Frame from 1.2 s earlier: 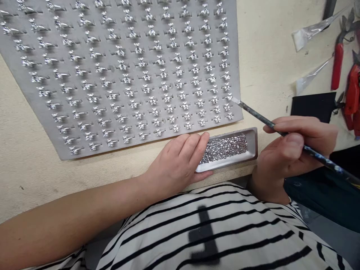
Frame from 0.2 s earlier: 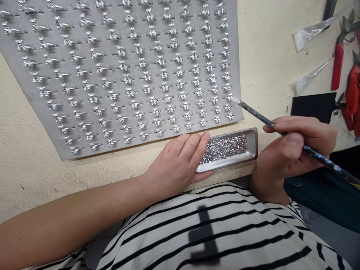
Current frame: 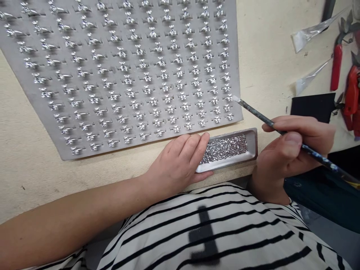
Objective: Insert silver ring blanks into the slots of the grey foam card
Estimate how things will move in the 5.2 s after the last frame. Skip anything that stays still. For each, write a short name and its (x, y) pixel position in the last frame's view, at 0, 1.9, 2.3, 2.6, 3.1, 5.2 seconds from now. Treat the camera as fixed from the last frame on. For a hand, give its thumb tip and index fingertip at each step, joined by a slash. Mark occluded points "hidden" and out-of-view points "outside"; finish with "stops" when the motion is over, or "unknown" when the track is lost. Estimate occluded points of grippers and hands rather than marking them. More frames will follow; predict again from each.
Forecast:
patterned wax picker pencil: (300, 144) (293, 168) (294, 168) (295, 162) (303, 168) (304, 140)
right hand: (291, 132)/(273, 126) (272, 156)/(259, 160) (279, 157)/(263, 161) (290, 155)/(265, 159) (297, 157)/(269, 159) (302, 128)/(285, 114)

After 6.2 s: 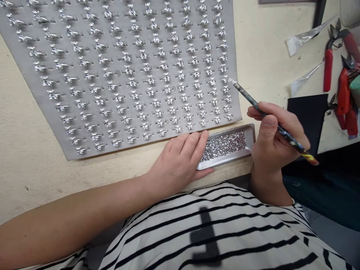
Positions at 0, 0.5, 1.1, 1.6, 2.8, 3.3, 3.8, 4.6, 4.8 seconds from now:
patterned wax picker pencil: (273, 122) (274, 122) (298, 161) (301, 164) (290, 140) (271, 129) (269, 128) (266, 129) (265, 129)
right hand: (267, 118)/(264, 103) (267, 118)/(263, 104) (305, 154)/(273, 154) (301, 155)/(279, 163) (282, 132)/(263, 121) (256, 119)/(250, 107) (254, 119)/(247, 107) (254, 119)/(242, 110) (253, 120)/(240, 111)

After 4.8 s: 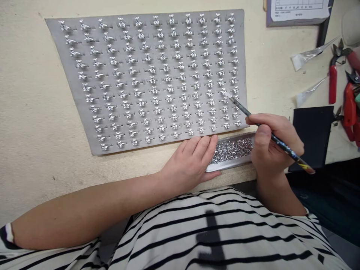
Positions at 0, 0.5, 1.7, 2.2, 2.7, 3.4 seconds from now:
patterned wax picker pencil: (272, 136) (267, 132) (267, 107) stops
black pen: (323, 29) (323, 29) (323, 29) (323, 29) (323, 29) outside
left hand: (221, 170)/(215, 137) (221, 170)/(215, 137) (211, 170)/(208, 138) (209, 168)/(207, 138) (210, 169)/(207, 138) (216, 180)/(228, 152)
right hand: (261, 127)/(249, 119) (258, 128)/(246, 118) (335, 93)/(323, 74) (347, 80)/(343, 75) outside outside

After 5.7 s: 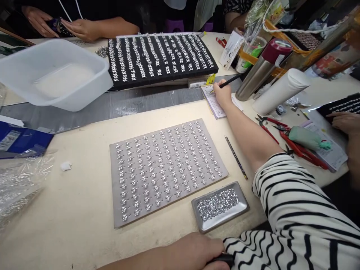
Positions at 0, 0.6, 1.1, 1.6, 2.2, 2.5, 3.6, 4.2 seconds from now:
right hand: (215, 83)/(217, 87) (212, 84)/(216, 89) (210, 81)/(216, 87) (211, 75)/(214, 88) (208, 82)/(215, 89) (207, 84)/(214, 90) (205, 81)/(215, 90) (208, 84)/(215, 89)

